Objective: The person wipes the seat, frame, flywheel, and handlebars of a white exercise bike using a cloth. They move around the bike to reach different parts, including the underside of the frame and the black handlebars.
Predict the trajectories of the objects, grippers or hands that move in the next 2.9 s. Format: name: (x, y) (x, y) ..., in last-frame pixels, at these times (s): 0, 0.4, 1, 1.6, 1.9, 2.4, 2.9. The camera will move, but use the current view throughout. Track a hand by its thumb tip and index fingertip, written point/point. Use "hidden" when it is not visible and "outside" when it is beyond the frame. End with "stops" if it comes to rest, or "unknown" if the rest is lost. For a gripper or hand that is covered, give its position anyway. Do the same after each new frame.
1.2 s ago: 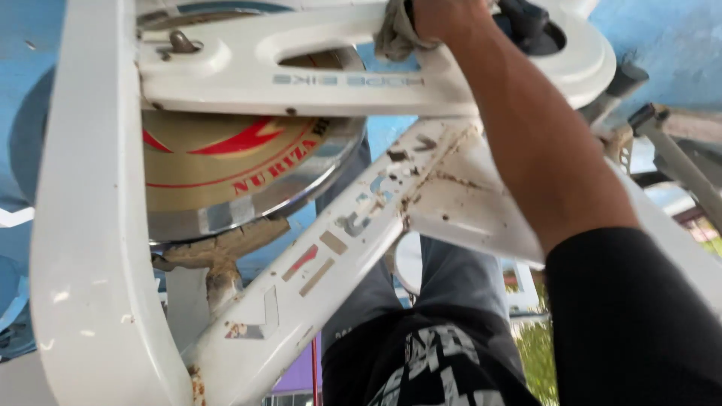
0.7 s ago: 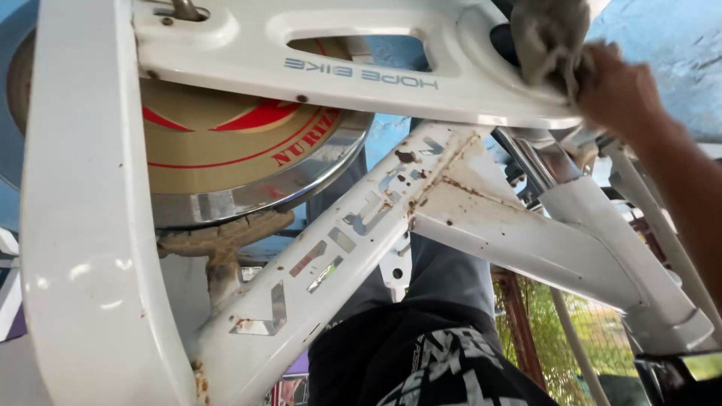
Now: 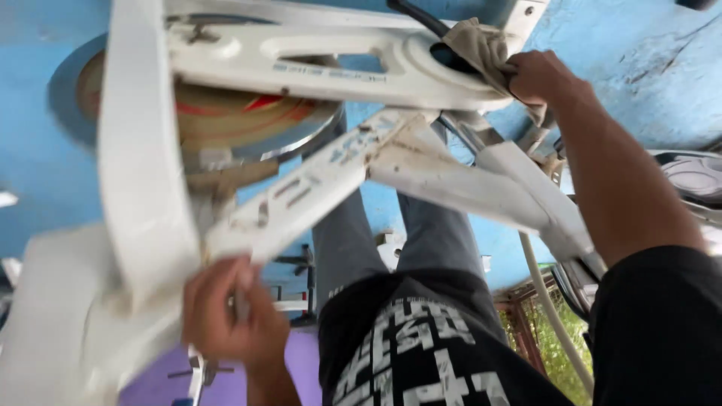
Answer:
gray-brown cloth: (485, 54) (322, 111) (447, 144) (328, 367) outside outside outside
left hand: (243, 274)/(244, 262) (232, 277)/(240, 276) (222, 259)/(230, 269) (234, 216)/(227, 208) (297, 364)/(302, 337) outside outside
right hand: (517, 80)/(511, 78) (352, 156)/(357, 135) (437, 173)/(456, 157) (333, 389)/(339, 345) outside outside outside

